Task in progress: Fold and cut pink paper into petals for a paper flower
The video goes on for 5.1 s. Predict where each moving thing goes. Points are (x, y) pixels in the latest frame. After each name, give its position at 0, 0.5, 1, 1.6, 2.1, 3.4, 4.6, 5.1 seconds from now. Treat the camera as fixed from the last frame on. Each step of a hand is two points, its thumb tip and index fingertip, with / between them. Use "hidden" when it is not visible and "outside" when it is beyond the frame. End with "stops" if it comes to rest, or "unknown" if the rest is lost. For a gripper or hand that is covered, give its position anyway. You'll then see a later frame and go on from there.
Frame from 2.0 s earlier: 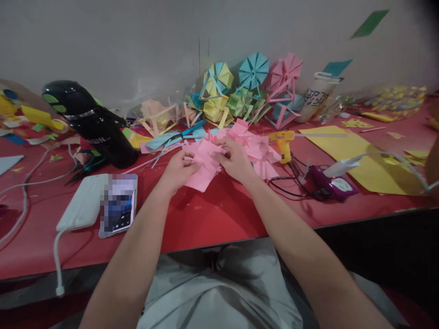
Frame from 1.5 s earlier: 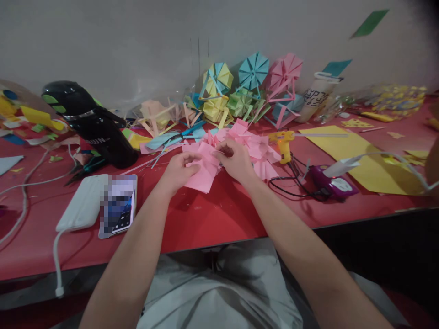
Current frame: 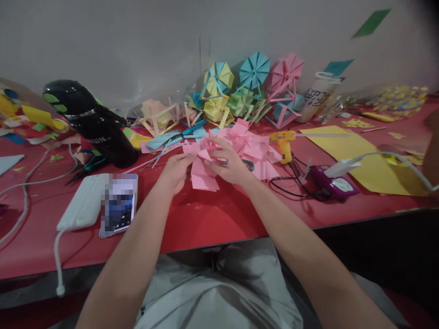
pink creased paper square: (202, 169) (204, 169) (198, 155) (211, 151) (208, 154) (203, 152) (202, 146) (197, 143)
left hand: (204, 150)/(201, 159) (202, 154)/(202, 158) (185, 144)/(190, 149) (202, 151)/(204, 146) (209, 155)/(207, 154) (199, 153)/(196, 156) (194, 146)/(190, 152) (190, 145)/(184, 150)
right hand: (203, 163)/(208, 164) (201, 165)/(206, 163) (206, 152)/(209, 153) (207, 150)/(214, 153) (212, 154)/(208, 151) (203, 159)/(194, 157) unknown

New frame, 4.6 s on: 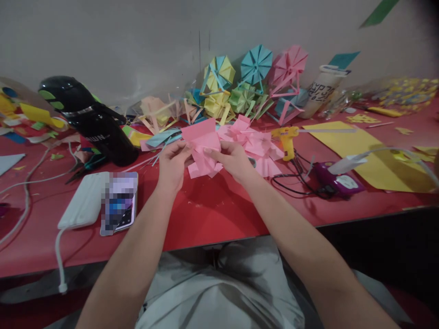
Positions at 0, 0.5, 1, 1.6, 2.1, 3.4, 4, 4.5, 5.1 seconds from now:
pink creased paper square: (202, 143) (196, 140) (193, 144) (193, 143) (199, 144) (203, 147) (205, 149) (203, 156) (197, 165)
left hand: (194, 143)/(190, 149) (190, 143)/(183, 148) (199, 146)/(189, 145) (197, 145)/(183, 148) (205, 150)/(197, 145) (193, 143)/(189, 151) (194, 153)/(198, 148) (199, 149)/(194, 145) (193, 144)/(191, 147)

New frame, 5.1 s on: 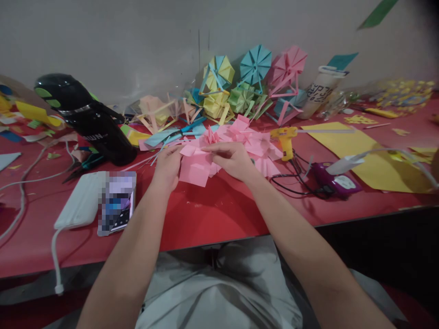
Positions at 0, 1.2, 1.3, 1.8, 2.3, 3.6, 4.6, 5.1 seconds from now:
pink creased paper square: (196, 164) (206, 168) (206, 168) (206, 168) (207, 167) (201, 168) (204, 166) (204, 161)
left hand: (192, 143)/(191, 147) (210, 160)/(208, 154) (210, 161)/(209, 155) (210, 165)/(211, 154) (211, 159)/(212, 153) (202, 156)/(202, 150) (209, 158)/(204, 151) (202, 153)/(199, 145)
right hand: (212, 158)/(201, 153) (206, 154)/(213, 158) (205, 156)/(214, 159) (205, 156)/(217, 158) (204, 154)/(216, 159) (203, 160)/(202, 160) (204, 156)/(212, 156) (207, 149)/(210, 151)

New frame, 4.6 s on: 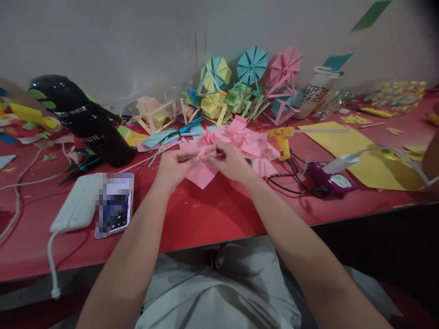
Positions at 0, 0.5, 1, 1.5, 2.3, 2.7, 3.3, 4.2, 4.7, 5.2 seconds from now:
pink creased paper square: (202, 167) (202, 162) (201, 159) (199, 159) (199, 159) (200, 160) (204, 163) (205, 163) (204, 166) (201, 165)
left hand: (206, 159)/(201, 151) (200, 154)/(197, 146) (196, 152)/(193, 144) (194, 151)/(191, 144) (192, 151)/(189, 144) (194, 152)/(191, 145) (201, 156)/(197, 150) (210, 155)/(204, 153) (208, 157)/(202, 156) (202, 156)/(197, 154)
right hand: (202, 157)/(209, 157) (205, 149)/(208, 152) (204, 148)/(211, 157) (206, 146)/(212, 157) (206, 145)/(216, 157) (207, 144)/(213, 156) (210, 142)/(216, 154) (210, 144)/(214, 155) (200, 154)/(223, 159) (200, 152)/(218, 163)

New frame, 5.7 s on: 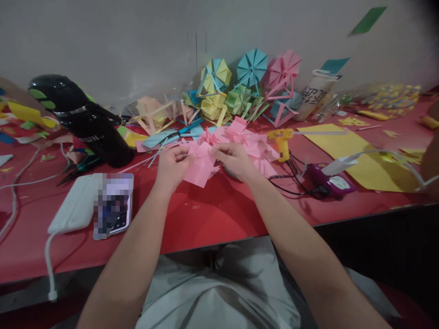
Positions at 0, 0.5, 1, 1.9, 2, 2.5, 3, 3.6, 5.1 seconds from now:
pink creased paper square: (200, 164) (205, 170) (206, 169) (206, 169) (206, 169) (207, 171) (210, 173) (204, 167) (198, 171)
left hand: (202, 155)/(198, 153) (210, 160)/(205, 157) (213, 159)/(205, 159) (209, 158)/(201, 158) (209, 159)/(202, 158) (208, 161)/(205, 160) (211, 163)/(207, 162) (201, 156)/(198, 157) (203, 155)/(198, 159)
right hand: (205, 150)/(212, 160) (204, 153)/(213, 161) (203, 148)/(217, 159) (206, 148)/(218, 158) (206, 149)/(217, 159) (208, 153)/(210, 156) (207, 153)/(211, 158) (205, 150)/(225, 161) (198, 158)/(211, 167)

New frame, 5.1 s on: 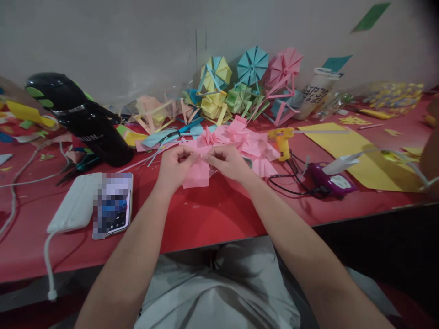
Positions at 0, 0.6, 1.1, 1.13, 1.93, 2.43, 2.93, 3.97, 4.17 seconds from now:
pink creased paper square: (198, 170) (200, 164) (195, 163) (195, 163) (203, 153) (202, 152) (200, 151) stops
left hand: (202, 154)/(198, 158) (202, 155)/(195, 148) (192, 152)/(188, 148) (193, 151)/(188, 149) (194, 156)/(180, 150) (193, 152)/(180, 147) (190, 153)/(190, 149) (198, 162)/(197, 159) (200, 160)/(200, 156)
right hand: (198, 157)/(211, 166) (205, 148)/(212, 156) (191, 179)/(189, 154) (191, 183)/(188, 152) (206, 149)/(208, 151) (211, 148)/(215, 144) (212, 143)/(219, 152) (208, 156)/(194, 150) (205, 160)/(192, 153)

